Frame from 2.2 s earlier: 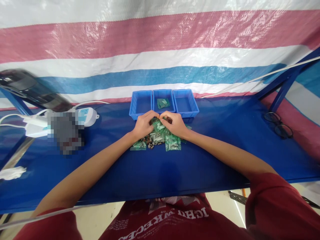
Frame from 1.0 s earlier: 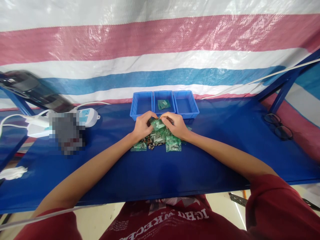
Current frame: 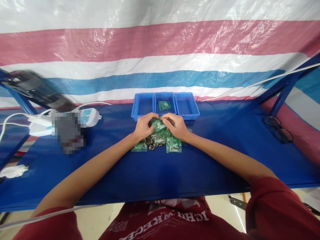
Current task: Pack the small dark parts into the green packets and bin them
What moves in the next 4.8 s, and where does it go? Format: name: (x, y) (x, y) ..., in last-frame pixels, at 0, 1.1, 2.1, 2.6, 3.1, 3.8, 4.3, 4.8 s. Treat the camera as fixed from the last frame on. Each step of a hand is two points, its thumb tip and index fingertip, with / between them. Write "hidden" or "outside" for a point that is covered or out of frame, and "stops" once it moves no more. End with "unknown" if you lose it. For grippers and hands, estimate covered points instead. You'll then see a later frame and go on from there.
small green packet: (158, 125) (159, 125) (161, 119) (167, 103) (163, 107) stops
left hand: (155, 123)/(159, 119) (154, 122)/(159, 118) (157, 120)/(154, 122) (153, 118)/(154, 125) (151, 117)/(153, 123) (153, 118)/(155, 123) stops
right hand: (164, 120)/(161, 121) (164, 119)/(161, 121) (163, 120)/(168, 128) (169, 107)/(172, 117) (166, 123)/(166, 123) stops

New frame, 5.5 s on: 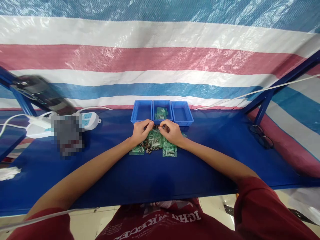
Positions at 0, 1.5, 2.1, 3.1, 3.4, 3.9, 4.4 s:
left hand: (153, 123)/(153, 128) (159, 129)/(156, 128) (159, 129)/(158, 125) (158, 127)/(159, 124) (158, 128)/(159, 124) (158, 127)/(158, 124) (158, 127)/(158, 127)
right hand: (160, 128)/(160, 128) (163, 123)/(167, 131) (162, 123)/(164, 131) (161, 123)/(162, 130) stops

